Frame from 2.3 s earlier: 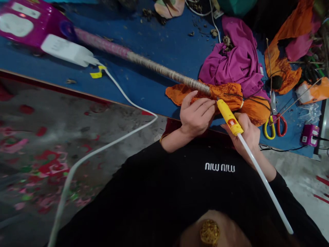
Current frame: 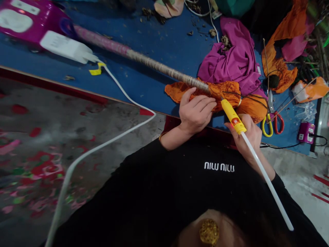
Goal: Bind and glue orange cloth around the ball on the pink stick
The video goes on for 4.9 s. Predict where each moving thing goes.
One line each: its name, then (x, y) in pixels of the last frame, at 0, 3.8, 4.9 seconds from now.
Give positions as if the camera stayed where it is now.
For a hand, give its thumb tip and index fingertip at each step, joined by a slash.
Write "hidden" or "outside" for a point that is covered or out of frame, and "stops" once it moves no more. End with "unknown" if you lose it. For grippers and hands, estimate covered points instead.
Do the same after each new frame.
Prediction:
yellow hot glue gun: (233, 117) (265, 108) (266, 111)
left hand: (211, 106)/(218, 106) (269, 131)/(259, 119) (265, 132)/(259, 123)
right hand: (230, 120)/(234, 122) (265, 124)/(260, 106) (289, 130)/(288, 128)

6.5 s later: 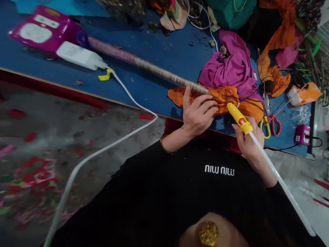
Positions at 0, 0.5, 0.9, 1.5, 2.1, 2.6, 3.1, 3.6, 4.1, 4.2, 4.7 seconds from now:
yellow hot glue gun: (240, 119) (246, 122) (249, 124) (252, 127) (249, 124) (280, 124) (293, 118) (283, 119) (285, 117) stops
thin black wire: (244, 100) (244, 100) (244, 100) (244, 100) (244, 100) (244, 100) (244, 100) (244, 101) (239, 99) (238, 100) (237, 101)
left hand: (214, 110)/(219, 111) (214, 110)/(218, 111) (214, 110)/(217, 111) (213, 111)/(217, 111) (213, 110)/(217, 111) (214, 110)/(218, 111) (217, 114)/(214, 111) (217, 96)/(215, 98) (223, 94)/(221, 98) (223, 94)/(221, 98) (217, 96)/(214, 100)
right hand: (233, 124)/(239, 122) (238, 129)/(243, 126) (242, 130)/(247, 129) (245, 132)/(249, 131) (242, 128)/(248, 128) (278, 130)/(270, 127) (284, 122)/(288, 120) (279, 115)/(281, 110) (254, 105)/(254, 107) (254, 104)/(254, 107) (255, 105)/(251, 108)

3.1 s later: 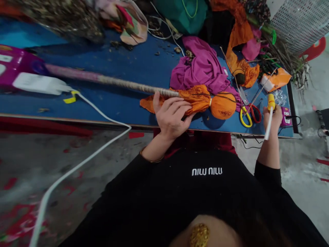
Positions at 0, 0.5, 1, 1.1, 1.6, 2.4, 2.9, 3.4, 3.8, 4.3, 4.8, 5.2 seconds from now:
yellow hot glue gun: (271, 102) (261, 105) stops
pink stick with orange cloth-covered ball: (174, 95) (174, 95) (169, 94) (169, 94) (166, 93) (164, 92) (163, 90) (164, 90) (164, 90) (165, 91) (168, 92) (167, 91)
thin black wire: (216, 95) (215, 94) (213, 94) (213, 95) (210, 96) (201, 99) (201, 99) (194, 97) (194, 95) hidden hidden hidden
left hand: (195, 113)/(191, 110) (185, 94)/(185, 97) (195, 92)/(194, 96) (195, 92)/(194, 96) (187, 94)/(185, 99) (182, 100)/(181, 102) (183, 98)/(183, 103) (183, 99)/(182, 102) (182, 98)/(184, 100) (191, 91)/(184, 94) (187, 90)/(183, 86) (193, 100)/(199, 95)
right hand: (264, 108)/(268, 105) (256, 101)/(256, 96) (226, 96)/(227, 98) (226, 95)/(227, 98) (224, 95)/(224, 99) (210, 99)/(209, 103) (210, 101)/(206, 96) (201, 99)/(198, 100) (203, 93)/(197, 91) (200, 90)/(198, 90) (201, 103)/(195, 98) (200, 102)/(196, 96)

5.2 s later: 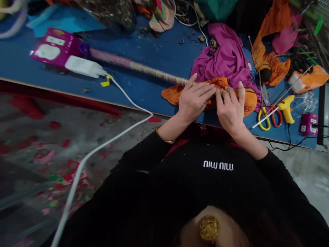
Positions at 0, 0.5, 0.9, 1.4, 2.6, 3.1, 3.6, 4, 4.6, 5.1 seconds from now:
left hand: (212, 95)/(218, 91) (211, 95)/(219, 89) (225, 108)/(226, 96) (223, 106)/(224, 93) (222, 91)/(220, 93) (221, 99)/(220, 96) (222, 103)/(226, 98) (223, 106)/(226, 93) (222, 110)/(228, 96) (230, 108)/(234, 87)
right hand: (219, 99)/(215, 91) (240, 103)/(238, 94) (233, 105)/(231, 95) (232, 103)/(230, 96) (230, 98)/(227, 100) (230, 98)/(225, 99) (228, 98)/(225, 97) (238, 97)/(235, 87) stops

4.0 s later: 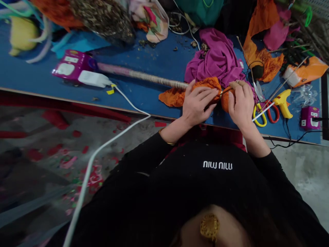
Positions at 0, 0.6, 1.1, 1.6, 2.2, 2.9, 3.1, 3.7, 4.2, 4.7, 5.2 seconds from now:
pink stick with orange cloth-covered ball: (186, 86) (187, 87) (185, 86) (186, 86) (192, 42) (265, 15) outside outside outside (231, 39) (228, 27)
thin black wire: (224, 91) (225, 90) (226, 90) (226, 90) outside hidden hidden hidden hidden hidden hidden
left hand: (216, 104)/(218, 91) (217, 109)/(221, 93) (225, 105)/(227, 84) (213, 96)/(214, 93) (237, 35)/outside (267, 25)/(249, 37) outside/(263, 18) outside unknown
right hand: (229, 94)/(227, 84) (229, 92)/(227, 85) (229, 94)/(227, 86) (229, 94)/(227, 86) (266, 78)/(269, 60) unknown

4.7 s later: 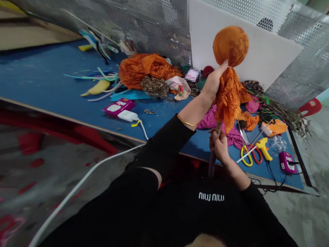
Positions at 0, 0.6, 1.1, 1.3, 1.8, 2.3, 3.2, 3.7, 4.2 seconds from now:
pink stick with orange cloth-covered ball: (223, 110) (222, 106) (234, 102) (230, 103) (222, 110) (223, 107) (220, 114) stops
right hand: (213, 130)/(210, 132) (219, 138)/(210, 143) (227, 124)/(219, 129) (224, 116)/(218, 123) (218, 121)/(217, 125) (233, 116)/(231, 116) (227, 120)/(226, 120) (226, 126)/(223, 127) (221, 130)/(219, 128)

